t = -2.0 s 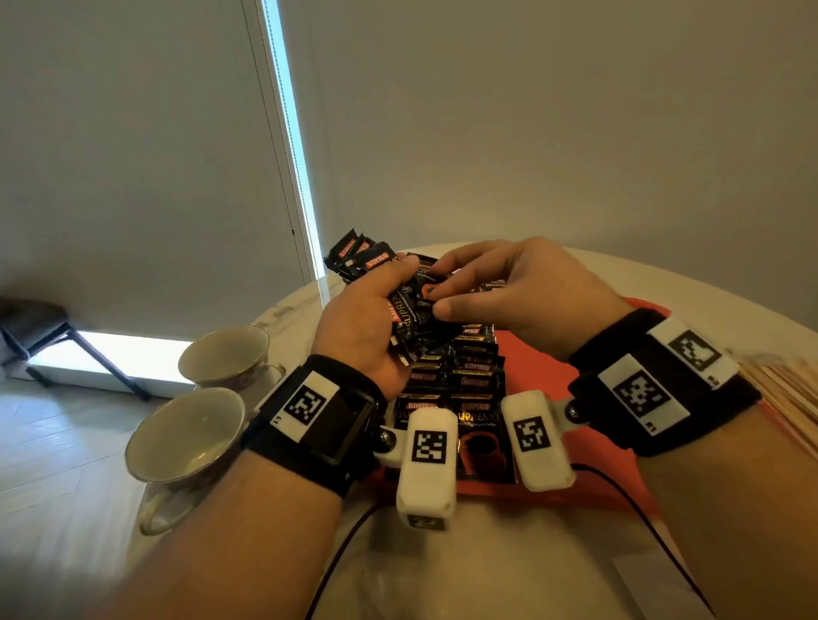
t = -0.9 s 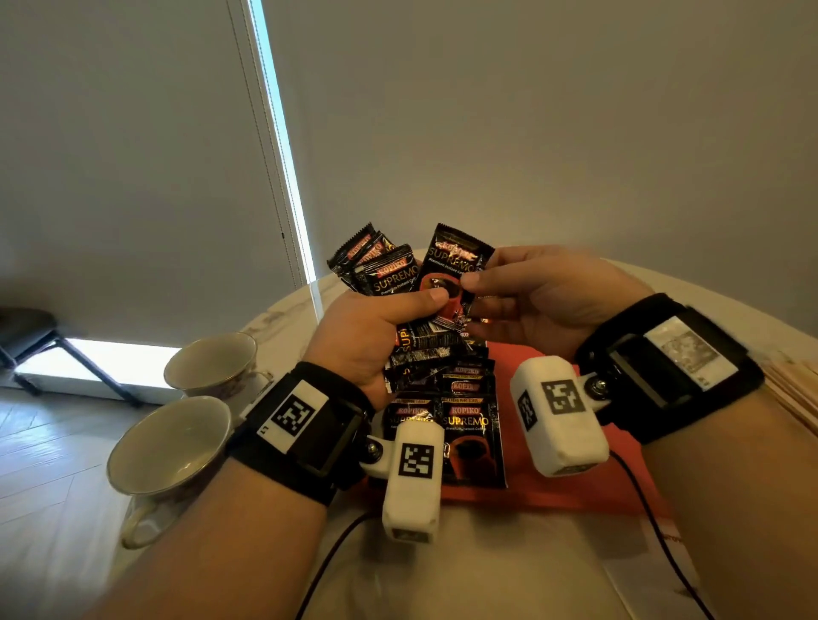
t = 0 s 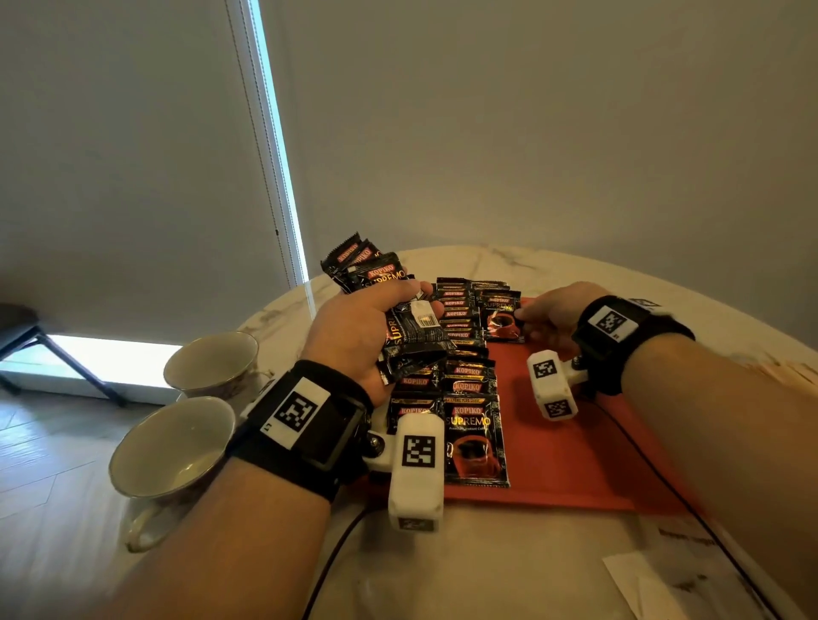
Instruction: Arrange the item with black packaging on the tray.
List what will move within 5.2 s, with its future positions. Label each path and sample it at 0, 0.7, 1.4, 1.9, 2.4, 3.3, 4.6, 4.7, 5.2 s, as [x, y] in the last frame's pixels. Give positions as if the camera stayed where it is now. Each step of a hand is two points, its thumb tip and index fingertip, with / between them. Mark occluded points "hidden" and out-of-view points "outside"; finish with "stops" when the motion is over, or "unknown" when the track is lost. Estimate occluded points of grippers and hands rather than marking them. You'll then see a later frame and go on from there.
bunch of black coffee sachets: [378, 281] [386, 285] [365, 281] [386, 302] [370, 278] [388, 280] [381, 282] [382, 281] [394, 286]
black coffee sachet: [419, 326] [429, 326] [440, 294] [446, 264] [410, 265] [451, 273] [500, 329] [500, 329] hidden
left hand: [418, 290]/[431, 294] [426, 296]/[440, 302] [397, 278]/[400, 254] [407, 272]/[425, 279] [416, 285]/[426, 280] [445, 303]/[441, 288] [421, 275]/[430, 289] [420, 275]/[429, 290] [443, 283]/[440, 296]
right hand: [515, 322]/[520, 322] [516, 294]/[521, 300] [456, 307]/[454, 290] [463, 274]/[477, 260] [430, 322]/[428, 288] [468, 269]/[460, 271] [519, 331]/[526, 335] [518, 330]/[525, 335] [467, 306]/[470, 306]

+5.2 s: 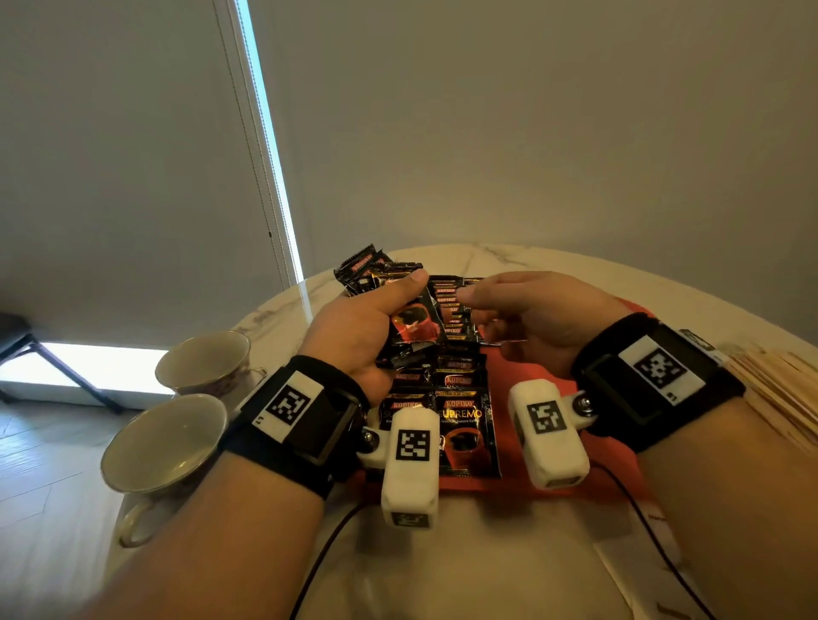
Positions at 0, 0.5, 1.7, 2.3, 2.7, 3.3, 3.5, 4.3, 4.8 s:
bunch of black coffee sachets: [383, 281] [394, 282] [376, 279] [376, 276] [376, 278] [379, 279] [395, 282] [400, 301] [407, 284]
black coffee sachet: [414, 320] [454, 282] [523, 295] [495, 335] [496, 333] [496, 334] [502, 339] stops
black coffee sachet: hidden hidden [402, 310] [402, 310] [400, 310] [403, 312] [418, 313] [482, 261] [441, 284]
left hand: [431, 276]/[430, 291] [443, 317]/[438, 304] [423, 298]/[418, 295] [425, 297]/[419, 291] [424, 296]/[421, 291] [429, 298]/[423, 296] [448, 295]/[432, 292] [404, 288]/[418, 280] [428, 266]/[449, 287]
right hand: [455, 299]/[459, 300] [445, 311]/[445, 296] [535, 306]/[529, 300] [510, 340]/[518, 344] [510, 335]/[521, 342] [511, 334]/[519, 342] [515, 303]/[520, 313] [503, 267]/[510, 268] [430, 319]/[446, 310]

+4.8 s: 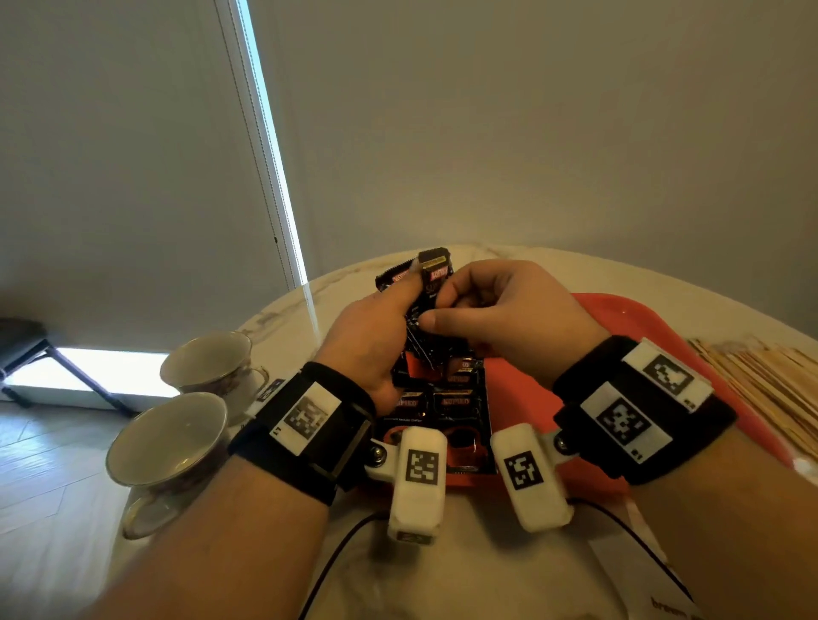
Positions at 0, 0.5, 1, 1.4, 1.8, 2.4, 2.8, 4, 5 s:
bunch of black coffee sachets: [403, 284] [423, 306] [421, 309] [406, 300] [402, 297] [396, 292] [397, 294] [417, 305] [416, 297]
black coffee sachet: [435, 284] [485, 273] [480, 293] [464, 281] [525, 303] [498, 344] [498, 347] hidden [504, 353]
black coffee sachet: hidden hidden hidden hidden hidden hidden hidden [454, 301] [474, 284]
left hand: [422, 266]/[444, 286] [456, 338]/[457, 312] [454, 341]/[459, 307] [444, 330]/[440, 305] [429, 310]/[427, 280] [423, 303]/[419, 276] [425, 305]/[422, 277] [430, 302]/[429, 298] [447, 317]/[448, 291]
right hand: [423, 317]/[439, 309] [474, 300]/[461, 273] [464, 270]/[460, 280] [475, 270]/[469, 278] [539, 317]/[540, 312] [519, 354]/[521, 353] [519, 348]/[523, 352] [457, 329]/[476, 317] [488, 268]/[484, 274]

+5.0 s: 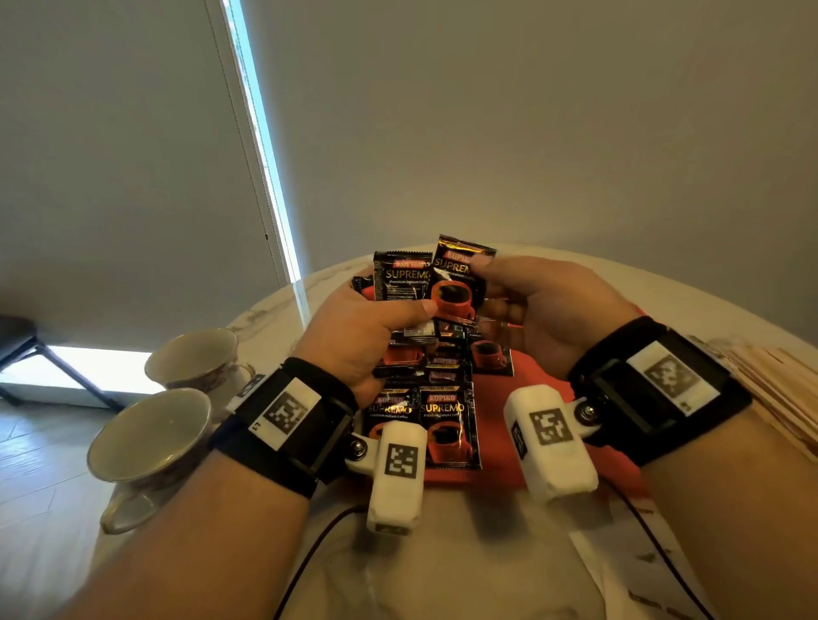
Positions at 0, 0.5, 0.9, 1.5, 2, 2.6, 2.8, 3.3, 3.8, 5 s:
bunch of black coffee sachets: [403, 294] [385, 302] [385, 301] [384, 304] [389, 306] [398, 315] [402, 343] [399, 303] [401, 292] [397, 302]
black coffee sachet: [458, 281] [507, 340] [487, 354] [488, 357] [490, 365] [490, 365] [490, 365] [490, 365] [490, 365] hidden
black coffee sachet: [404, 288] [383, 294] [379, 295] [381, 296] [383, 297] [430, 320] [440, 305] [484, 294] [447, 304] [493, 369]
left hand: [433, 314]/[435, 289] [407, 297]/[407, 295] [408, 299]/[412, 295] [408, 299]/[408, 296] [410, 301]/[413, 299] [452, 342]/[454, 311] [432, 317]/[438, 305] [394, 285]/[407, 268] [445, 333]/[443, 283] [421, 304]/[407, 297]
right hand: [474, 265]/[471, 272] [529, 346]/[526, 343] [511, 358]/[515, 356] [506, 334]/[506, 336] [514, 336]/[511, 343] [440, 314]/[447, 317] [451, 301]/[459, 309] [484, 281]/[483, 284] [455, 297]/[450, 272] [521, 371]/[523, 366]

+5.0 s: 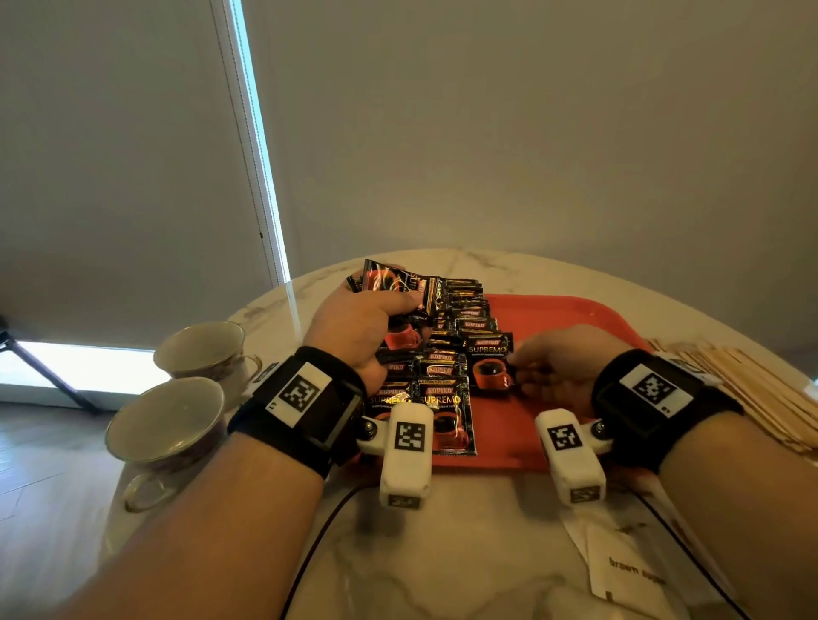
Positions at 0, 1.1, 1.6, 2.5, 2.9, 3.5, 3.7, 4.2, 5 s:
bunch of black coffee sachets: [399, 300] [396, 305] [400, 305] [408, 341] [419, 331] [405, 333] [393, 327] [399, 326] [402, 319]
black coffee sachet: [399, 284] [397, 287] [401, 290] [474, 290] [473, 316] [444, 313] [430, 299] [495, 300] [489, 380]
left hand: [422, 303]/[408, 296] [420, 302]/[406, 299] [424, 306]/[408, 301] [419, 312]/[431, 295] [470, 333]/[464, 293] [433, 277]/[433, 270] [416, 267]/[414, 263] [411, 291]/[411, 275] [394, 306]/[406, 279]
right hand: [511, 367]/[513, 363] [507, 346]/[501, 341] [519, 346]/[504, 332] [500, 261]/[497, 266] [481, 271]/[484, 267] [458, 296]/[462, 298] [446, 319]/[456, 317] [508, 326]/[512, 310] [509, 394]/[512, 390]

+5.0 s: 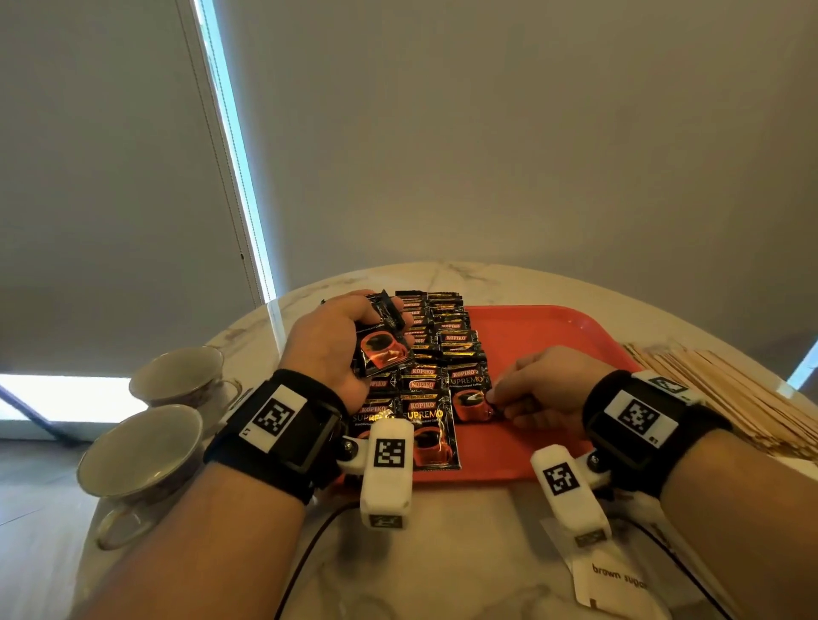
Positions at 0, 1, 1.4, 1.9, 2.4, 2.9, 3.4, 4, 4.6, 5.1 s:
bunch of black coffee sachets: [382, 336] [397, 353] [391, 333] [387, 358] [391, 343] [390, 339] [399, 365] [382, 361] [396, 370] [398, 389]
black coffee sachet: [382, 343] [432, 330] [450, 329] [445, 318] [484, 389] [472, 407] stops
black coffee sachet: hidden hidden hidden hidden [397, 319] [397, 320] [420, 325] [444, 291] [424, 317] [445, 333]
left hand: [373, 323]/[385, 297] [443, 323]/[424, 312] [441, 354]/[431, 314] [437, 340]/[420, 307] [388, 337]/[391, 302] [387, 338]/[388, 304] [427, 352]/[420, 312] [395, 336]/[396, 313] [409, 331]/[413, 300] [428, 352]/[437, 318]
right hand: [491, 405]/[494, 402] [433, 358]/[427, 342] [459, 313]/[457, 315] [455, 326]/[450, 324] [506, 392]/[508, 389] [493, 407]/[495, 402] [450, 337]/[450, 340] [475, 294]/[478, 285] [434, 338]/[427, 337] [462, 308]/[458, 310]

